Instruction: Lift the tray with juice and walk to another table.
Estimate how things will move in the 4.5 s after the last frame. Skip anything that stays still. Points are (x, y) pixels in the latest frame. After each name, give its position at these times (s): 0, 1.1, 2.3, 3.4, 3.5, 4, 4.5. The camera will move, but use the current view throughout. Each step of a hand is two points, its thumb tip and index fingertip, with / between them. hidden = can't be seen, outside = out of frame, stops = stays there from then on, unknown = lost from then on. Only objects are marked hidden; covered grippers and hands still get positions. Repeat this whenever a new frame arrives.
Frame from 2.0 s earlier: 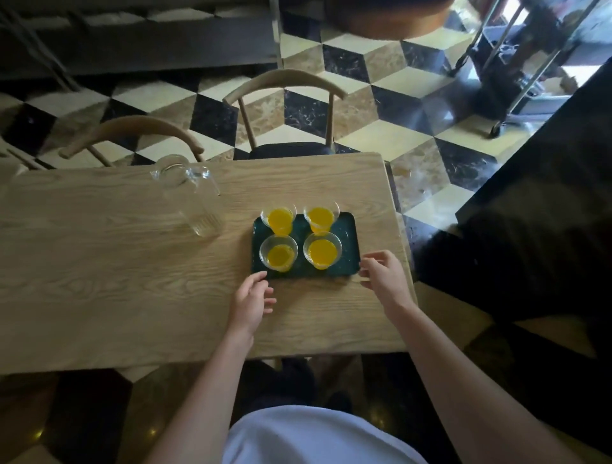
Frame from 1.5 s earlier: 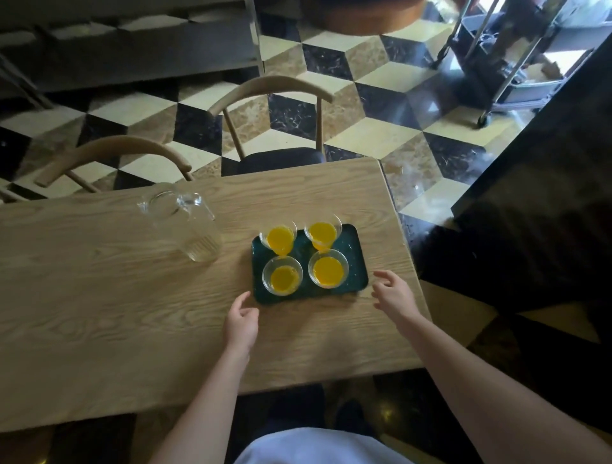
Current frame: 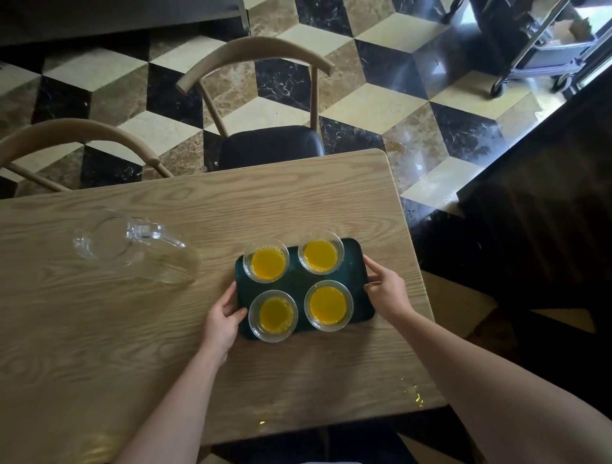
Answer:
dark green tray with four cups of juice: (303, 289) (307, 299) (370, 342) hidden hidden hidden hidden
left hand: (245, 309)/(233, 281) (233, 321)/(227, 289) (142, 427)/(149, 341) unknown
right hand: (373, 286)/(364, 254) (380, 305)/(378, 270) (579, 341)/(540, 262) unknown

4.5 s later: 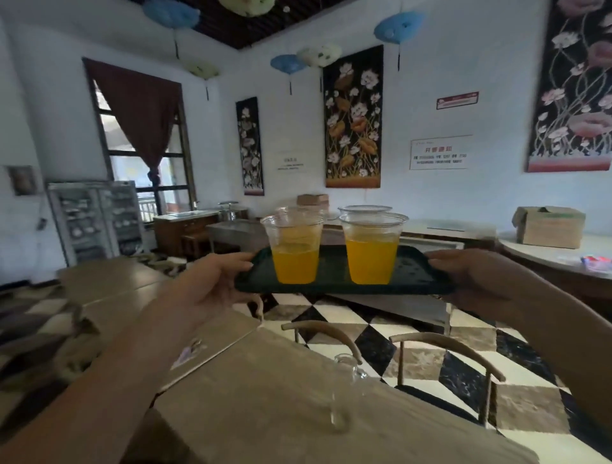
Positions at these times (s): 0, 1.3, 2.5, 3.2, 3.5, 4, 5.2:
dark green tray with four cups of juice: (339, 271) outside outside outside outside outside outside
left hand: (248, 272)/(264, 260) outside outside outside outside outside outside
right hand: (432, 269)/(415, 262) outside outside outside outside outside (19, 223)/(19, 221)

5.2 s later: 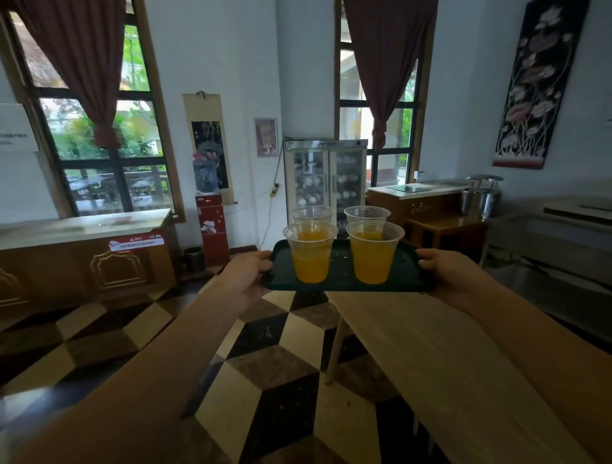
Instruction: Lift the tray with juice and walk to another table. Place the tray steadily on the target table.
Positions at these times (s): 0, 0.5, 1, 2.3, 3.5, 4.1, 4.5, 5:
dark green tray with four cups of juice: (345, 267) (357, 228) (378, 216) (467, 239) (458, 303) (445, 333) (444, 338) (444, 339)
left hand: (265, 268)/(269, 256) (306, 228)/(310, 223) (338, 213)/(344, 208) (430, 229)/(441, 225) (426, 290)/(436, 287) (415, 315)/(423, 314) (414, 320)/(424, 318) (413, 323)/(423, 322)
right hand: (425, 268)/(412, 255) (411, 227)/(404, 220) (423, 219)/(418, 213) (510, 249)/(517, 242) (487, 320)/(500, 319) (471, 356)/(484, 355) (468, 362)/(481, 361) (467, 362)/(480, 356)

